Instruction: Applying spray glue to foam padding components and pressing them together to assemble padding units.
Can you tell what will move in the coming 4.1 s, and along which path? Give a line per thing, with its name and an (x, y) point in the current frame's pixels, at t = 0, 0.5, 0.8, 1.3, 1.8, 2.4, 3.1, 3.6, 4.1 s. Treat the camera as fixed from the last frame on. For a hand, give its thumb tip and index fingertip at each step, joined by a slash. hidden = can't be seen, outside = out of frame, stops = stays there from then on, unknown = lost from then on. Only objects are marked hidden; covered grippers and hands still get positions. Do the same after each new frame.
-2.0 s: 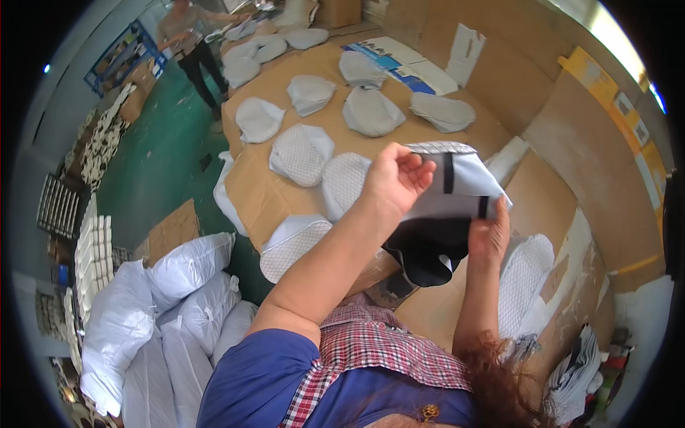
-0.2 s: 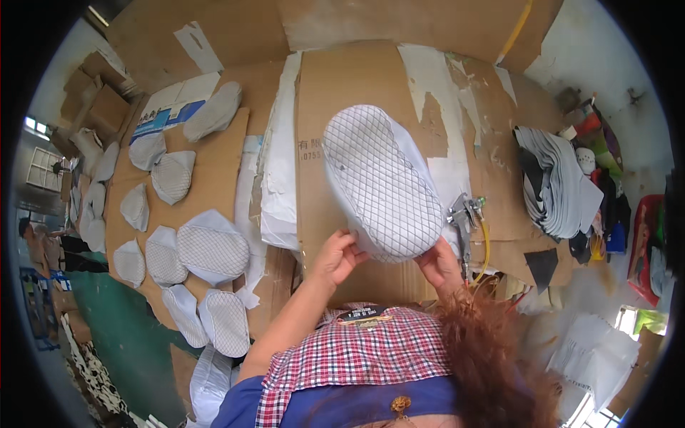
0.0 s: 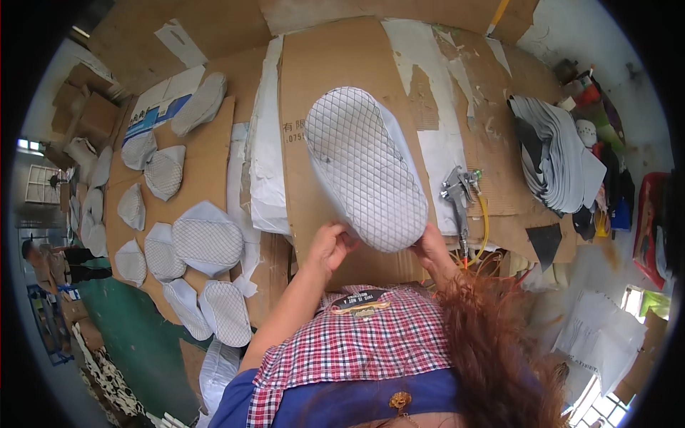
grey quilted cover: (366, 171) (367, 162) (367, 161) (373, 160) stops
metal glue spray gun: (458, 193) (458, 193) (458, 193) (458, 184) (509, 274) (489, 401) outside outside outside
left hand: (345, 224)/(347, 220) (302, 165)/(312, 158) (330, 116)/(331, 111) (351, 102)/(343, 96) (385, 232)/(390, 211) (382, 248)/(391, 230) (271, 254)/(273, 247) (249, 249)/(250, 244) (259, 241)/(259, 236)
right hand: (411, 221)/(404, 214) (403, 215)/(400, 211) (394, 233)/(390, 230) (449, 211)/(463, 188) (492, 294)/(507, 248) (458, 408)/(500, 367) outside/(484, 417) outside/(478, 427) outside/(521, 389)

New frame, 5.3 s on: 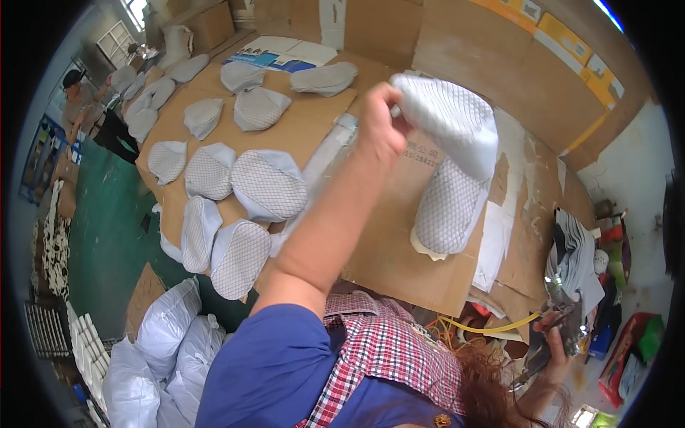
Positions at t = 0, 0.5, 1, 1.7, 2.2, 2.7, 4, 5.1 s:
grey quilted cover: (449, 120) (289, 131) stops
grey quilted cover: (449, 209) (449, 209) (454, 196) (452, 197) (452, 197) (452, 197) (469, 196) (237, 95)
metal glue spray gun: (565, 310) (516, 296) (539, 342) (525, 367) (483, 407) (481, 397) (572, 333) (417, 233)
left hand: (398, 91)/(405, 90) (217, 100)/(215, 103) (428, 251)/(441, 241) (405, 257)/(412, 252) (307, 200)/(310, 200) (310, 196)/(312, 194) (432, 224)/(429, 222) (189, 75)/(195, 67)
right hand: (554, 330)/(558, 312) (500, 310)/(517, 285) (517, 361)/(543, 334) (498, 384)/(535, 345) (457, 423)/(499, 390) (445, 418)/(486, 383) (553, 353)/(568, 324) (407, 251)/(417, 226)

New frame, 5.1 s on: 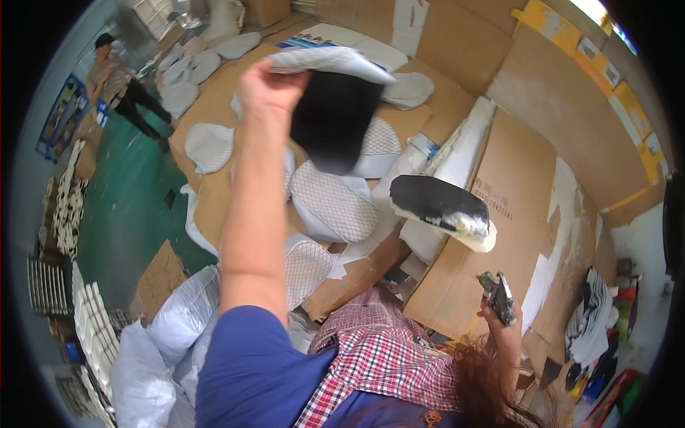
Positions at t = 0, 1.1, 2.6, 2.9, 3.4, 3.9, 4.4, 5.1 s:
grey quilted cover: (332, 102) (269, 117) stops
metal glue spray gun: (499, 296) (550, 290) stops
black-topped foam form: (441, 209) (478, 220) (534, 233) stops
bunch of nested grey quilted covers: hidden hidden hidden hidden (580, 314) (599, 310) (582, 309) (564, 304)
left hand: (268, 60)/(277, 51) (442, 174)/(437, 162) (463, 186)/(444, 184) (505, 223)/(495, 216) (573, 333)/(566, 320) (601, 300)/(600, 296) (585, 308)/(592, 295) (552, 333)/(548, 326)
right hand: (485, 310)/(496, 287) (543, 297)/(557, 288) (599, 316)/(609, 316) (584, 334)/(592, 338) (583, 337)/(591, 341) (582, 341)/(588, 345) (580, 315)/(585, 303) (570, 323)/(578, 319)

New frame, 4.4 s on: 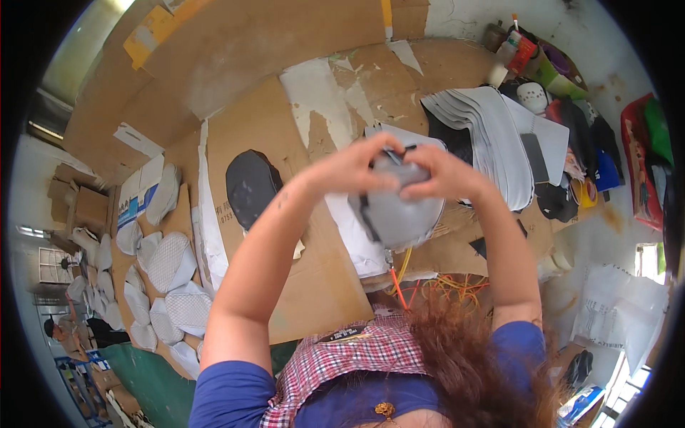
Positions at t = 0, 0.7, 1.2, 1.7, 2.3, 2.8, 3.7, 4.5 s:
bunch of nested grey quilted covers: (401, 193) (399, 195) (386, 196) (267, 177) (236, 184) (269, 213) (269, 231) (263, 219)
left hand: (393, 193)/(398, 157) (417, 243)/(419, 229) (382, 157)/(381, 149) (210, 183)/(222, 168) (228, 211)/(235, 200) (261, 255)/(273, 249) (279, 278)/(289, 272) (257, 258)/(259, 256)
right hand: (410, 199)/(407, 175) (438, 202)/(444, 186) (452, 195)/(449, 188) (327, 139)/(294, 138) (268, 179)/(282, 160) (318, 230)/(319, 221) (320, 221)/(320, 220) (296, 238)/(295, 224)

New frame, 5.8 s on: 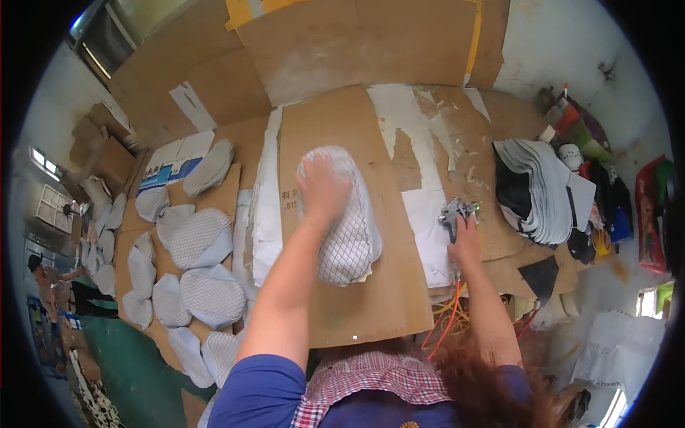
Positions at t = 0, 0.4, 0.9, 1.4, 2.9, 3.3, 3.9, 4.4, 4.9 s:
metal glue spray gun: (457, 216) (487, 268) (465, 375) (451, 394) outside (520, 404) (538, 295) (444, 289) (432, 246)
bunch of nested grey quilted covers: (340, 216) (342, 211) (342, 211) (342, 211) (342, 211) (342, 211) (338, 208) (347, 203) (341, 201)
left hand: (346, 179)/(325, 155) (368, 230)/(354, 206) (350, 294)/(352, 264) (316, 318)/(318, 300) (258, 298)/(256, 298) (327, 267)/(329, 265) (331, 259)/(327, 258) (326, 240)/(327, 241) (315, 252)/(315, 255)
right hand: (454, 245)/(462, 220) (475, 286)/(485, 254) (431, 400)/(465, 347) (417, 420)/(460, 366) outside outside/(521, 374) (521, 337)/(528, 281) (435, 306)/(437, 287) (393, 255)/(397, 239)

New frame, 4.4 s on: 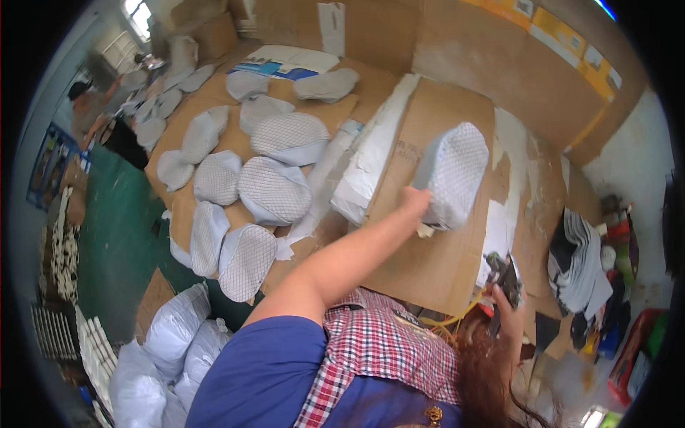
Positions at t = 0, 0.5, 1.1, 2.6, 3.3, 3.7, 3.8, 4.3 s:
metal glue spray gun: (503, 278) (490, 249) stops
bunch of nested grey quilted covers: (452, 177) (445, 173) (447, 174) (454, 171) (454, 171) (454, 171) (454, 171) (449, 163)
grey quilted cover with black strap: hidden hidden (454, 167) (284, 90) (161, 183) (182, 184) stops
left hand: (422, 195)/(421, 197) (404, 201)/(402, 203) (430, 197)/(430, 197) (200, 92)/(213, 80) (165, 186)/(171, 186) (370, 185)/(376, 194) (414, 196)/(417, 210) (430, 189)/(437, 202)
right hand: (494, 287)/(499, 274) (458, 239)/(467, 228) (436, 221)/(434, 223) (453, 241)/(452, 235) (408, 229)/(407, 228) (480, 247)/(483, 246) (479, 231)/(479, 233) (474, 207)/(461, 211)

